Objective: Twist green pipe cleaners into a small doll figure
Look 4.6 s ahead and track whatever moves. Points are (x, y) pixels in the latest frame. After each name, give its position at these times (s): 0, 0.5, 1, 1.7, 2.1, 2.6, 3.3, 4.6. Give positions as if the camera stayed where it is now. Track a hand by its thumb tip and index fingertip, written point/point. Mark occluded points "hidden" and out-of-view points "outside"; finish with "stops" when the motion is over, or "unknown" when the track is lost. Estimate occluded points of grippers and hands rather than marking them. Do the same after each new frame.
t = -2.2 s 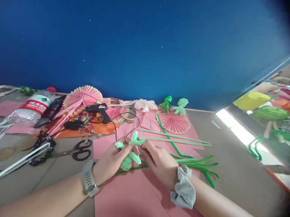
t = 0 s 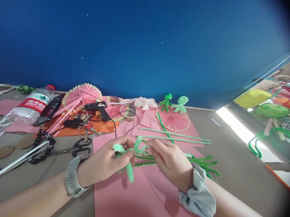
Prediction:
light green pipe cleaner doll: (129, 156) (123, 166) (126, 164) (128, 169) (130, 156) (127, 161) (126, 163) (129, 151)
left hand: (136, 150)/(133, 156) (135, 154)/(133, 162) unknown
right hand: (149, 151)/(144, 155) (148, 159)/(143, 164) (144, 167)/(143, 174) (154, 163)/(154, 173) (147, 173)/(150, 184) (154, 163)/(149, 169) (147, 161)/(144, 169) (145, 172)/(143, 179)

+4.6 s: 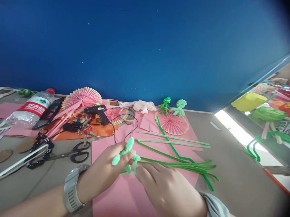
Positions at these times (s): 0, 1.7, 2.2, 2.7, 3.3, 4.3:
light green pipe cleaner doll: (127, 156) (131, 166) (131, 165) (132, 172) (134, 175) (130, 156)
left hand: (134, 151)/(131, 161) (136, 157)/(140, 170) (135, 162)/(132, 171) (133, 160)/(137, 169) (138, 164)/(139, 178) (131, 152)/(129, 165)
right hand: (143, 176)/(141, 184) (142, 154)/(143, 165) (146, 176)/(139, 179) (144, 155)/(148, 165) (142, 157)/(145, 168) (136, 175)/(135, 186)

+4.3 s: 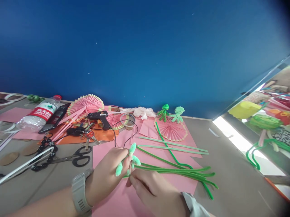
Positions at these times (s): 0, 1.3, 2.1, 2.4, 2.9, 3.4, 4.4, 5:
light green pipe cleaner doll: (129, 160) (130, 169) (128, 171) (129, 171) (129, 170) (129, 171) (129, 170) (132, 166)
left hand: (131, 156)/(128, 169) (134, 159)/(135, 173) (135, 160)/(142, 167) (134, 160)/(138, 171) (134, 159)/(141, 170) (136, 160)/(140, 173) (134, 160)/(138, 173) (131, 167)/(133, 176)
right hand: (134, 179)/(134, 189) (140, 162)/(139, 159) (141, 167)/(135, 161) (143, 169)/(135, 160) (142, 168)/(135, 158) (144, 169)/(136, 158) (143, 169)/(135, 159) (142, 162)/(137, 163)

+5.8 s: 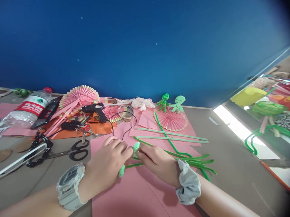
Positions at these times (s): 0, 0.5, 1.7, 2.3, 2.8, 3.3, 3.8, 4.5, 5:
light green pipe cleaner doll: (132, 154) (130, 156) (128, 152) (129, 155) (128, 154) (132, 142) (132, 145) (136, 138) (137, 138)
left hand: (117, 158)/(128, 159) (133, 151)/(134, 156) (129, 147)/(128, 153) (133, 150)/(131, 156) (132, 146)/(131, 152) (130, 141)/(132, 135) (130, 141)/(133, 135) (133, 149)/(136, 144) (136, 149)/(138, 143)
right hand: (138, 153)/(143, 159) (137, 151)/(136, 155) (135, 149)/(137, 155) (137, 152)/(137, 158) (135, 158)/(132, 145) (135, 149)/(135, 151) (137, 146)/(133, 155) (135, 149)/(136, 150) (135, 147)/(136, 150)

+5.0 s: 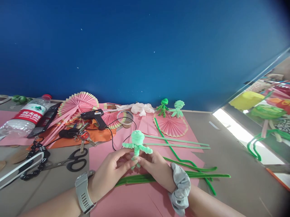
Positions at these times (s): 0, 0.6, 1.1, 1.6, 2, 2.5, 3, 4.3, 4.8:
light green pipe cleaner doll: (137, 146) (134, 153) (134, 151) (135, 150) (133, 150) (145, 145) (192, 110) (189, 110) (189, 110)
green pipe cleaner: hidden hidden hidden hidden (153, 179) (153, 179) (153, 179) (153, 179) (159, 174)
pale green pipe cleaner: (173, 145) (173, 145) (173, 145) (173, 145) (173, 145) (173, 145) (173, 145) (166, 144) (164, 143)
left hand: (136, 159)/(138, 152) (130, 152)/(133, 147) (129, 150)/(135, 145) (132, 158)/(139, 153) (135, 155)/(139, 145) (132, 154)/(133, 143) (135, 155)/(138, 154) (136, 156)/(139, 157) (138, 178)/(136, 175)
right hand: (135, 156)/(136, 159) (138, 153)/(141, 156) (136, 153)/(135, 157) (137, 156)/(135, 163) (140, 153)/(134, 158) (149, 140)/(150, 134) (197, 101)/(196, 99) (166, 144)/(164, 139) (165, 143)/(159, 140)

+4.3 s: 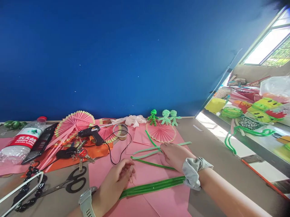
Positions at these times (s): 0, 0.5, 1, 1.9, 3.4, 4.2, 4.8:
green pipe cleaner: (154, 184) (153, 178) (138, 166) (149, 156) (117, 169) (135, 175) (131, 181)
green pipe cleaner: (154, 187) (154, 187) (154, 187) (154, 187) (146, 191) (138, 175) (136, 181)
pale green pipe cleaner: (159, 151) (156, 150) (165, 158) (132, 162) stops
left hand: (133, 166)/(136, 167) (137, 187)/(135, 185) (125, 166)/(127, 173) unknown
right hand: (159, 151)/(157, 146) (158, 151)/(152, 148) (149, 169)/(146, 171) (171, 151)/(173, 157) (161, 184)/(153, 189) (139, 165)/(143, 167) (137, 170)/(128, 173)

